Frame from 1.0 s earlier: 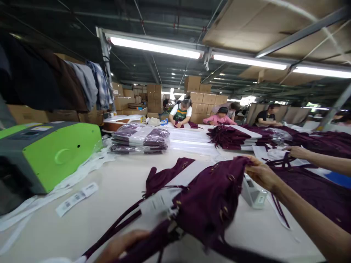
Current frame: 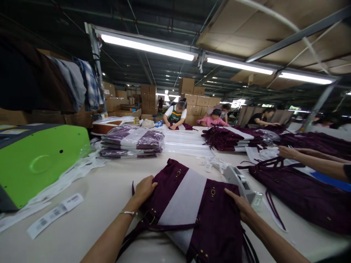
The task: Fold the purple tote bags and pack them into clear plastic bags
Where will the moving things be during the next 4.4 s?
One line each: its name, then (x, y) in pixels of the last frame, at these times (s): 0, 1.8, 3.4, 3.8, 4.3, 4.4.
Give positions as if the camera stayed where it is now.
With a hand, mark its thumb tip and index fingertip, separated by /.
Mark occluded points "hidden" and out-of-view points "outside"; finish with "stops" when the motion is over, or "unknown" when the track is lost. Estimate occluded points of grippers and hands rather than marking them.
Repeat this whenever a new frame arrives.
purple tote bag with white paper band: (186, 206) (167, 195) (168, 193) (168, 195) (170, 194) (168, 197)
right hand: (223, 190)/(223, 193) (204, 172)/(202, 167) (198, 168)/(198, 170) stops

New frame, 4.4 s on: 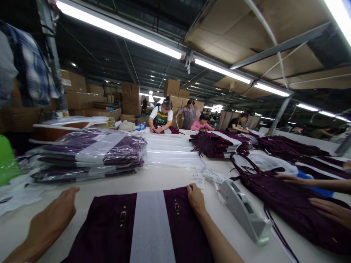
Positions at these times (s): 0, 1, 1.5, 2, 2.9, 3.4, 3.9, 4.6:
purple tote bag with white paper band: (151, 234) (153, 227) (154, 227) (154, 219) (154, 212) (153, 220) (155, 219) (154, 223)
left hand: (72, 201)/(79, 190) (112, 206)/(123, 198) (112, 195)/(119, 188) (110, 184)/(109, 183) (121, 187)/(124, 179) (125, 182)/(123, 173) (116, 215)/(116, 198) (102, 221)/(91, 229)
right hand: (189, 185)/(189, 187) (176, 183)/(179, 175) (175, 180)/(176, 175) (174, 177)/(174, 176) (178, 169)/(178, 165) (181, 189)/(183, 180) (182, 187)/(185, 178) (196, 206)/(201, 205)

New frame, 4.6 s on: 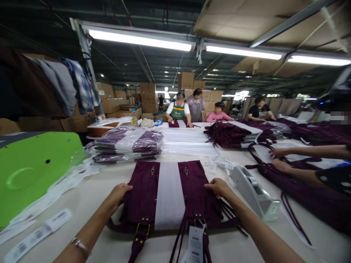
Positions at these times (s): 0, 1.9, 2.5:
left hand: (135, 186)/(129, 191) (139, 183)/(139, 182) (138, 188)/(136, 189)
right hand: (205, 186)/(210, 186) (195, 167)/(195, 171) (194, 164)/(194, 166)

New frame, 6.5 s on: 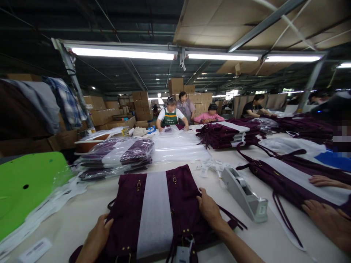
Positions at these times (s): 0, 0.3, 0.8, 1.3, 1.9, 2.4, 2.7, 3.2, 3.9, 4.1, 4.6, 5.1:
purple tote bag with white paper band: (156, 210) (155, 208) (155, 199) (156, 197) (155, 194) (155, 194) (155, 194) (156, 194) (155, 194) (156, 195) (152, 194) (152, 194)
left hand: (110, 217)/(109, 217) (115, 207)/(112, 195) (138, 186)/(134, 178) (136, 189)/(133, 184) (136, 189)/(134, 183) (137, 188)/(133, 182) (137, 188)/(133, 181) (136, 189)/(133, 182) (137, 183)/(132, 177) (137, 183)/(133, 177) (137, 179)/(132, 174) (138, 176)/(133, 171)
right hand: (198, 198)/(198, 190) (195, 191)/(196, 179) (177, 173)/(182, 166) (186, 170)/(189, 165) (186, 169)/(186, 167) (183, 166)/(186, 169) (186, 168)/(186, 171) (187, 166)/(188, 170) (187, 165)/(187, 168) (187, 165)/(188, 169) (179, 159)/(182, 151) (180, 164)/(185, 158)

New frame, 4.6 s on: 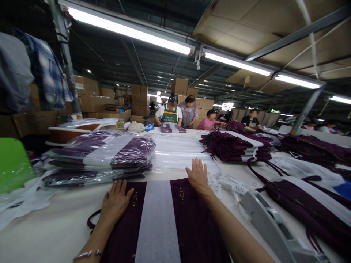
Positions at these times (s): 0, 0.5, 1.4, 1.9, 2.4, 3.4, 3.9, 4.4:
purple tote bag with white paper band: (159, 221) (159, 221) (165, 248) (171, 260) (184, 256) (168, 257) (158, 236) (164, 248)
left hand: (131, 191)/(124, 181) (133, 186)/(127, 179) (206, 228)/(214, 226) (214, 237)/(224, 238) (209, 233)/(221, 232) (215, 243)/(221, 237) (124, 232)/(126, 233) (97, 243)/(97, 250)
right hand: (189, 170)/(193, 160) (191, 177)/(196, 169) (229, 245)/(223, 232) (217, 222)/(219, 221) (207, 213)/(207, 211) (214, 197)/(208, 188) (195, 206)/(196, 194) (195, 208)/(195, 195)

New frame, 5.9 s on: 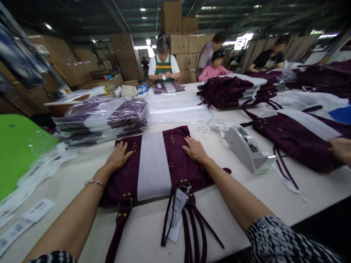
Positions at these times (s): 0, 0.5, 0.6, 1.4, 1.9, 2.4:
left hand: (131, 153)/(126, 145) (169, 200)/(164, 202) (177, 213)/(169, 205) (155, 203)/(148, 184) (182, 198)/(183, 196) unknown
right hand: (182, 147)/(184, 139) (190, 164)/(185, 159) (189, 197)/(182, 189) (187, 163)/(189, 170) (195, 165)/(196, 170) (200, 167)/(196, 167)

